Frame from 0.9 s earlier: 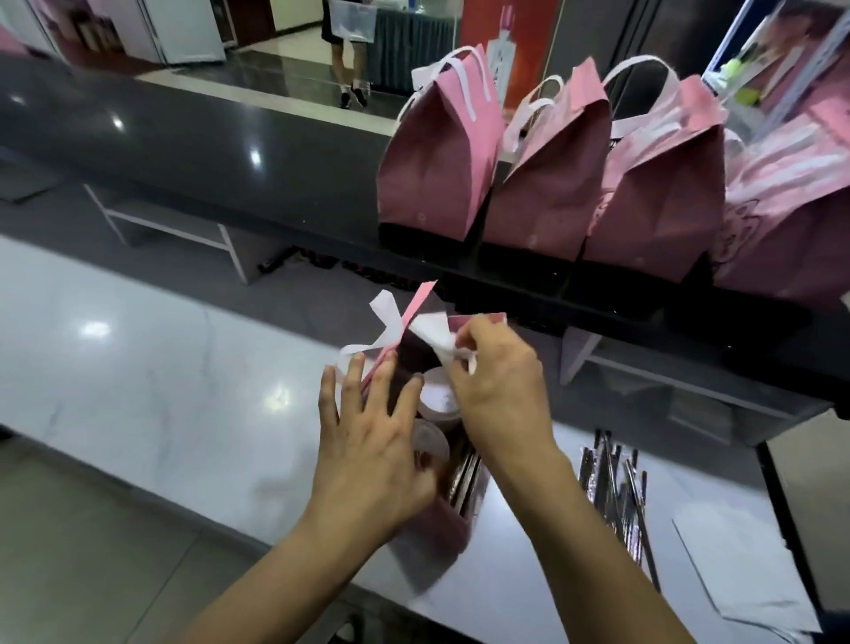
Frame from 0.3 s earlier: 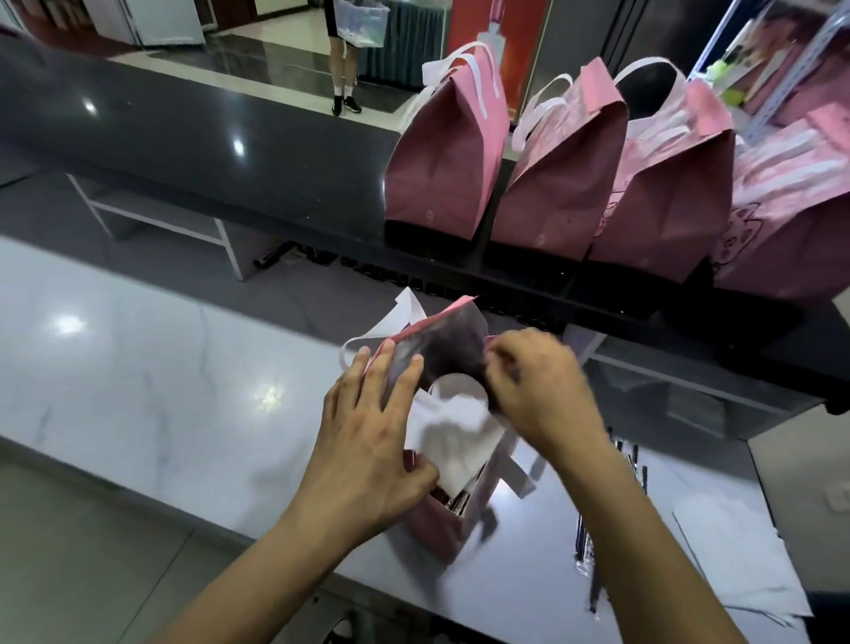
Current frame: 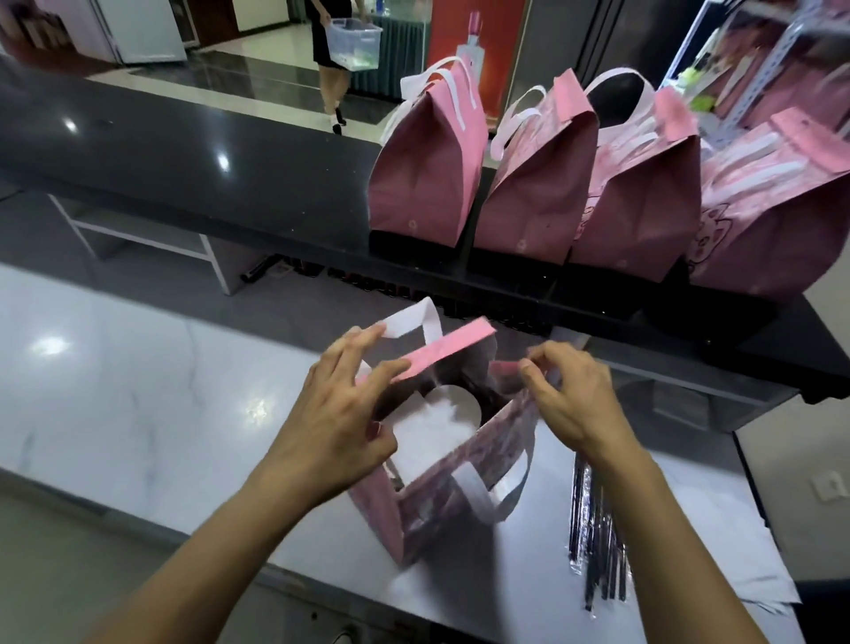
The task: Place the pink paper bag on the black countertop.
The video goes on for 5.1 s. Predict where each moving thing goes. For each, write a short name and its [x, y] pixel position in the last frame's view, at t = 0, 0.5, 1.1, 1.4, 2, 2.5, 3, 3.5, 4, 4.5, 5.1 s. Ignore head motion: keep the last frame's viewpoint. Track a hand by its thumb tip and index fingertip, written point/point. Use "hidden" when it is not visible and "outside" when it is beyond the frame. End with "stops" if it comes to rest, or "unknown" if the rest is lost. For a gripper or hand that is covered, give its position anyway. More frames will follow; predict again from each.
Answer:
pink patterned bag with white handles: [445, 465] [434, 464] [435, 448] [429, 450] [432, 450] [434, 457] [433, 459] [435, 459] [435, 466] [449, 459] [444, 444]
left hand: [386, 435]/[404, 367] [371, 382]/[335, 364] [370, 437]/[367, 414] [356, 414]/[363, 401] [351, 408]/[345, 386] [369, 435]/[366, 409] [371, 403]/[366, 406] [375, 415]/[393, 397] [425, 404]/[414, 404] [389, 403]/[370, 404] [363, 376]/[363, 373]
right hand: [524, 359]/[526, 373] [537, 401]/[540, 389] [511, 418]/[502, 401] [499, 409]/[492, 384] [500, 401]/[521, 379] [510, 408]/[508, 404] [472, 417]/[481, 415] [453, 370]/[466, 373] [437, 408]/[431, 401] [500, 405]/[510, 407] [530, 414]/[530, 410]

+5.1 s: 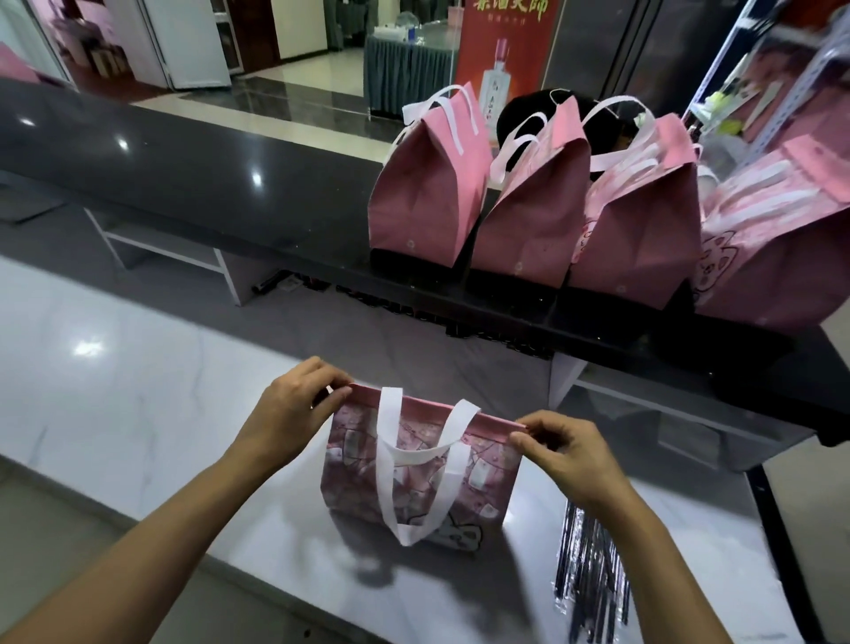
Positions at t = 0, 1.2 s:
pink patterned bag with white handles: [422, 465] [216, 206]
left hand: [347, 392]/[347, 389] [217, 263]/[216, 201]
right hand: [513, 440]/[512, 435] [254, 155]/[256, 141]

